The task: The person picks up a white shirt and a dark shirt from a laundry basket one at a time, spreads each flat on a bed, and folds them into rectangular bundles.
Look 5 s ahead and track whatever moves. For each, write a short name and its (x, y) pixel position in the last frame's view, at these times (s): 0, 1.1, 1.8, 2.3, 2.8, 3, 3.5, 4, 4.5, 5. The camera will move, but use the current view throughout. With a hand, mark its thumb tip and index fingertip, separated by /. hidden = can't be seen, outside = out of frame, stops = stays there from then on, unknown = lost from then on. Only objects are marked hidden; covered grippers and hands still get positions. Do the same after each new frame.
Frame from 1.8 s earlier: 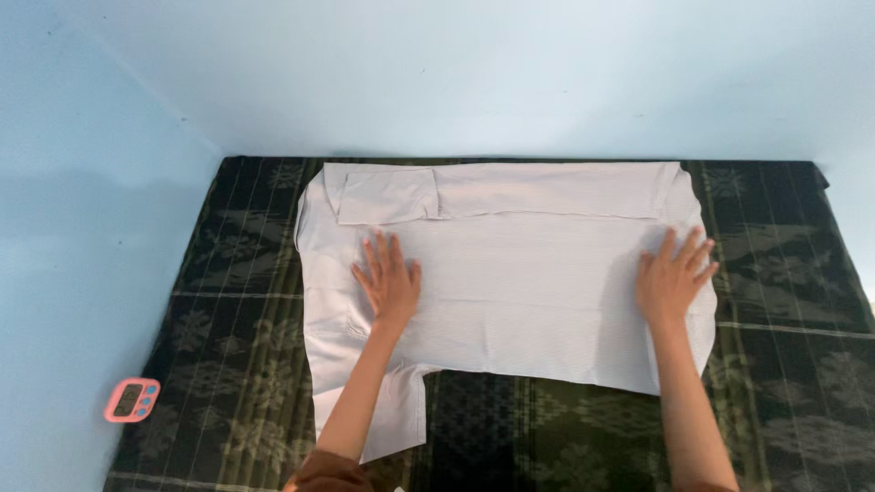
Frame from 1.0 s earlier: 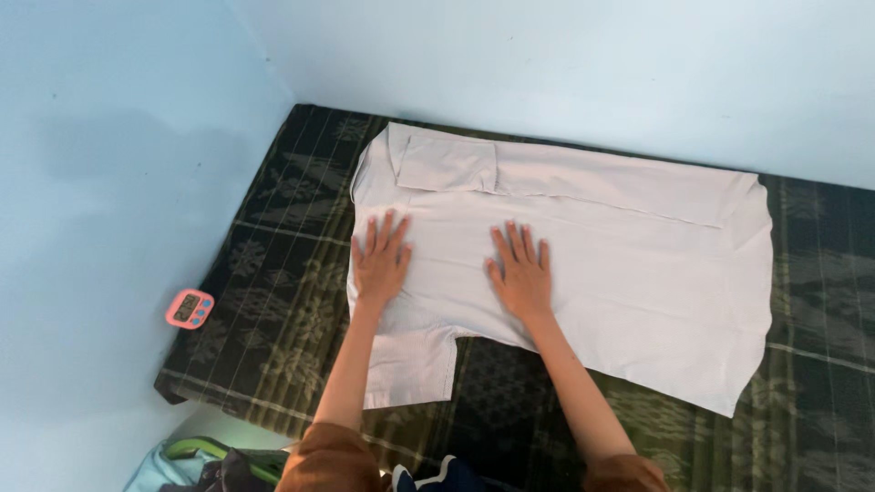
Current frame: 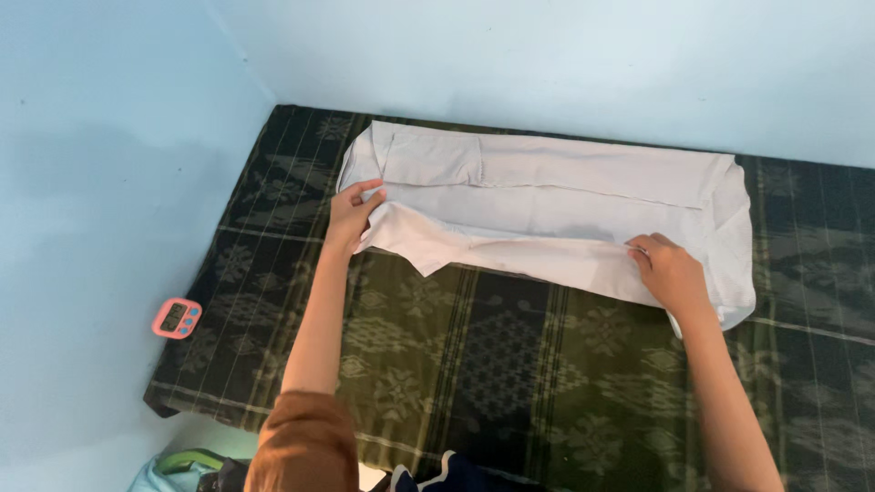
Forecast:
white button-up shirt: (547, 219) (540, 200) (541, 203) (549, 217) (542, 215) (542, 214) (537, 215) (522, 277) (518, 299) (518, 292)
left hand: (385, 193)/(382, 181) (574, 249)/(580, 221) (486, 236)/(492, 221) (404, 190)/(387, 171) (377, 192)/(378, 163) (372, 209)/(343, 184) (369, 223)/(321, 211) (340, 292)/(286, 266) (409, 299)/(415, 270) (432, 289)/(427, 278)
right hand: (634, 253)/(632, 248) (632, 254)/(632, 231) (648, 256)/(681, 223) (459, 215)/(475, 200) (459, 216)/(475, 191) (450, 220)/(460, 190) (612, 271)/(587, 235) (647, 354)/(607, 316) (659, 342)/(658, 307) (678, 321)/(696, 313)

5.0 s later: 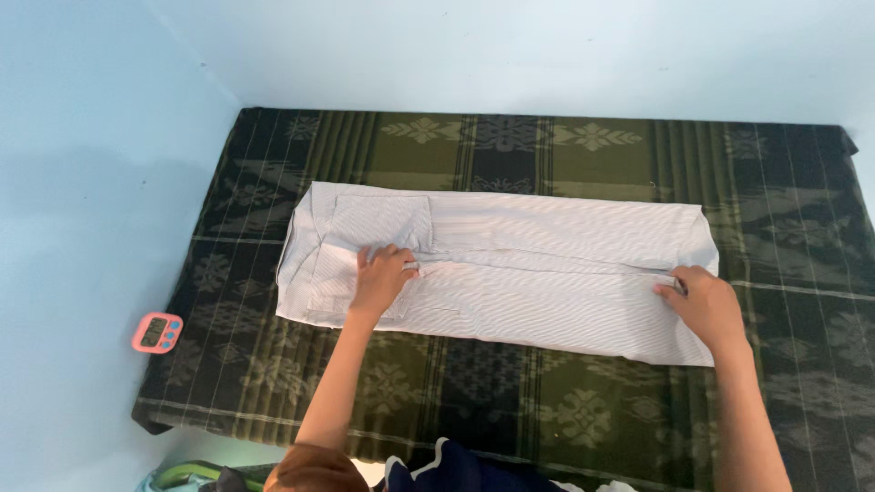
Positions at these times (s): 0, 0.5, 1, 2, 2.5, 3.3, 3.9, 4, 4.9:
white button-up shirt: (500, 271) (501, 270) (499, 272) (493, 268) (487, 269) (437, 268) (397, 271) (397, 272) (450, 281)
left hand: (416, 273)/(410, 262) (435, 247)/(441, 237) (425, 252)/(437, 247) (571, 286)/(572, 249) (572, 287)/(572, 253) (544, 266)/(527, 244) (384, 244)/(374, 238) (380, 249)/(371, 244) (393, 264)/(381, 234)
right hand: (657, 288)/(674, 279) (638, 266)/(629, 250) (660, 286)/(643, 275) (653, 271)/(678, 243) (654, 263)/(679, 274) (581, 279)/(567, 233) (497, 279)/(489, 246) (490, 285)/(483, 253) (544, 288)/(545, 252)

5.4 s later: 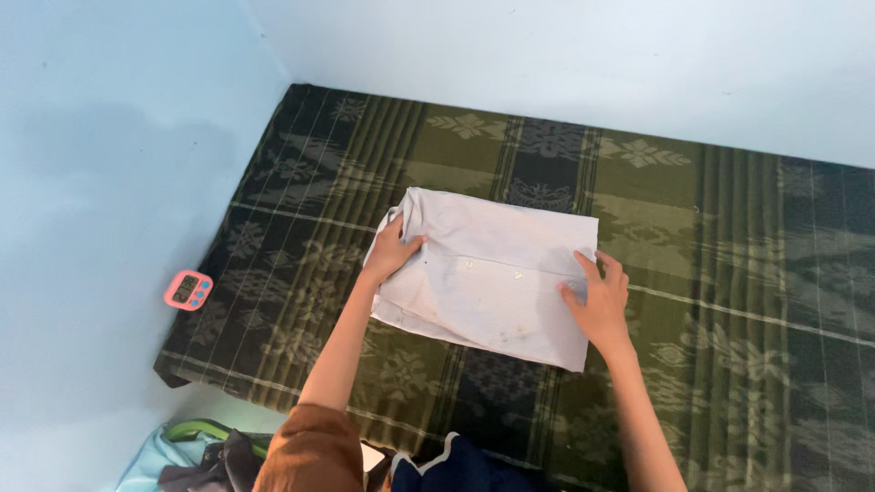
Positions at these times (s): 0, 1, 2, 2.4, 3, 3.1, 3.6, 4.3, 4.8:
white button-up shirt: (487, 276) (480, 274) (485, 273) (480, 273) (560, 304) (554, 304) (498, 296) (467, 288) (481, 294)
left hand: (427, 238)/(410, 207) (376, 292)/(364, 243) (472, 248)/(460, 210) (447, 255)/(446, 222) (522, 305)/(532, 283) (520, 309)/(533, 292) (481, 292)/(473, 258) (428, 277)/(413, 238) (519, 253)/(536, 209)
right hand: (564, 288)/(577, 255) (528, 277)/(536, 248) (520, 262)/(539, 230) (570, 283)/(583, 255) (660, 319)/(668, 276) (651, 323)/(659, 278) (506, 299)/(503, 254) (488, 341)/(510, 284) (517, 343)/(548, 306)

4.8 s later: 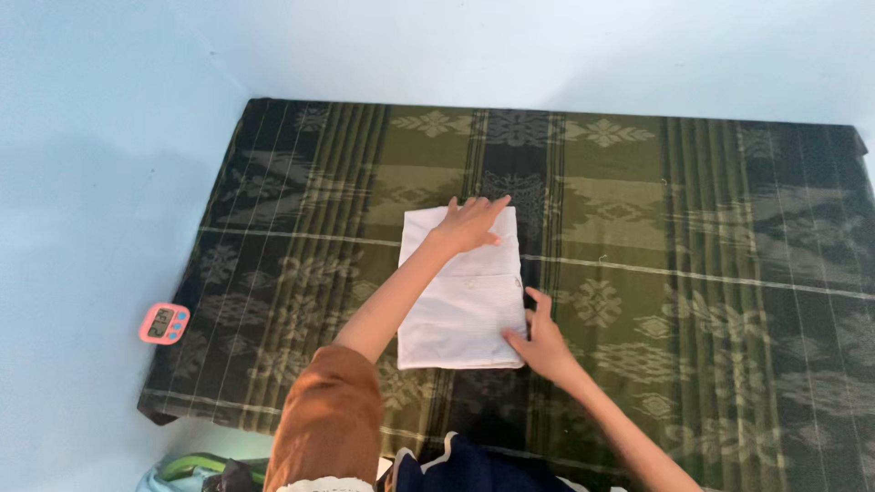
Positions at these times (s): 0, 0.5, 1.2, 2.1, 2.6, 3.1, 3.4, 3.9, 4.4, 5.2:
white button-up shirt: (461, 288) (532, 285) (605, 258) (821, 148) outside (800, 175) stops
dark gray shirt: (230, 480) (230, 480) (230, 480) (230, 480) (230, 480) (230, 480) (230, 480) (230, 480) outside (430, 332)
left hand: (496, 243)/(506, 197) (495, 222)/(484, 212) (530, 212)/(525, 207) (677, 139)/(661, 126) (694, 171)/(711, 143) (552, 266)/(543, 241) (411, 359)/(402, 330) outside outside (317, 445)/(277, 422)
right hand: (504, 332)/(530, 290) (597, 281)/(633, 258) (633, 255)/(643, 253) (793, 155)/(809, 150) (727, 167)/(752, 137) (594, 228)/(597, 196) (450, 307)/(436, 282) outside outside (405, 372)/(388, 325)

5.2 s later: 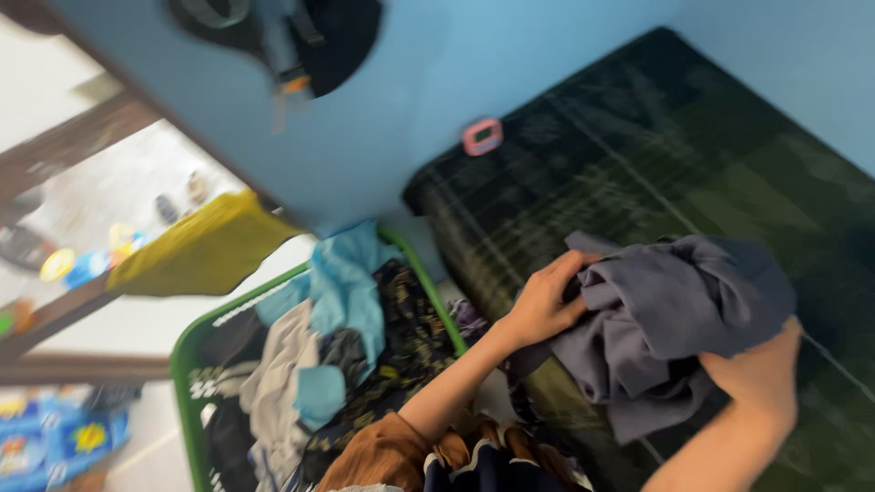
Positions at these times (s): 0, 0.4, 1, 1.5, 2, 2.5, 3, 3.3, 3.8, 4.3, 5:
dark gray shirt: (667, 325) outside (861, 421) (863, 425) (864, 369) outside (781, 307) (751, 288) (807, 290) outside (858, 365)
left hand: (593, 293)/(598, 253) (702, 260)/(760, 226) (672, 290)/(694, 296) (718, 256)/(749, 244) (744, 137)/(786, 136) outside (783, 230)/(852, 172) (830, 326)/(855, 345) outside (774, 154)/(790, 154) (673, 276)/(700, 221)
right hand: (692, 321)/(731, 280) outside outside outside outside outside (868, 404)/outside (743, 365)/(752, 326) (750, 346)/(801, 346) outside (821, 463)/outside

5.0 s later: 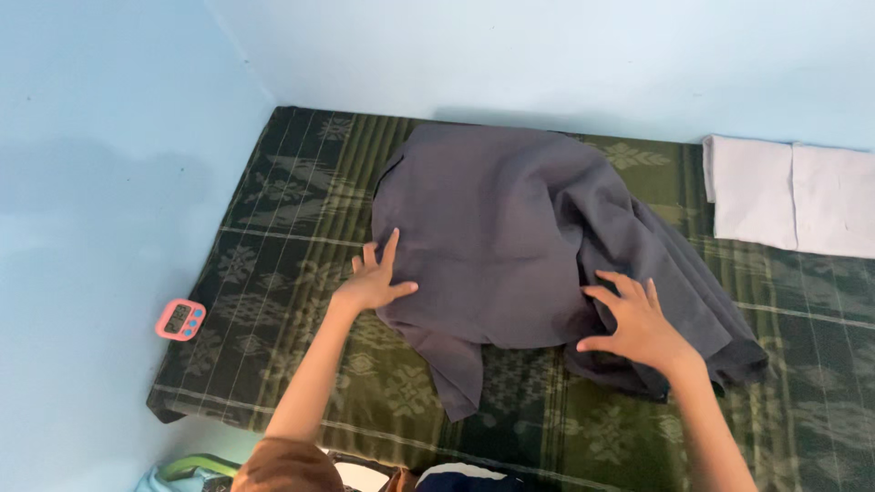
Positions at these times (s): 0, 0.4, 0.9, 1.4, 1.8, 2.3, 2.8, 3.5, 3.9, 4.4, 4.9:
dark gray shirt: (547, 253) (539, 271) (518, 334) (520, 341) (512, 346) (478, 291) (503, 339) (515, 322) (527, 323) (526, 328) (542, 316)
left hand: (414, 287)/(393, 232) (373, 322)/(402, 318) (395, 218)/(382, 198) (361, 254)/(379, 247) (396, 249)/(381, 258) (351, 209)/(330, 145) (452, 216)/(450, 194) (375, 142)/(395, 121) (462, 208)/(474, 173) (499, 209)/(506, 198) (453, 179)/(461, 161)
right hand: (586, 338)/(587, 283) (646, 361)/(613, 343) (589, 268)/(602, 237) (611, 295)/(603, 281) (542, 225)/(558, 230) (501, 141)/(504, 139) (471, 223)/(476, 206) (671, 259)/(671, 241) (642, 245)/(640, 230) (603, 249)/(606, 234) (762, 224)/(785, 225)

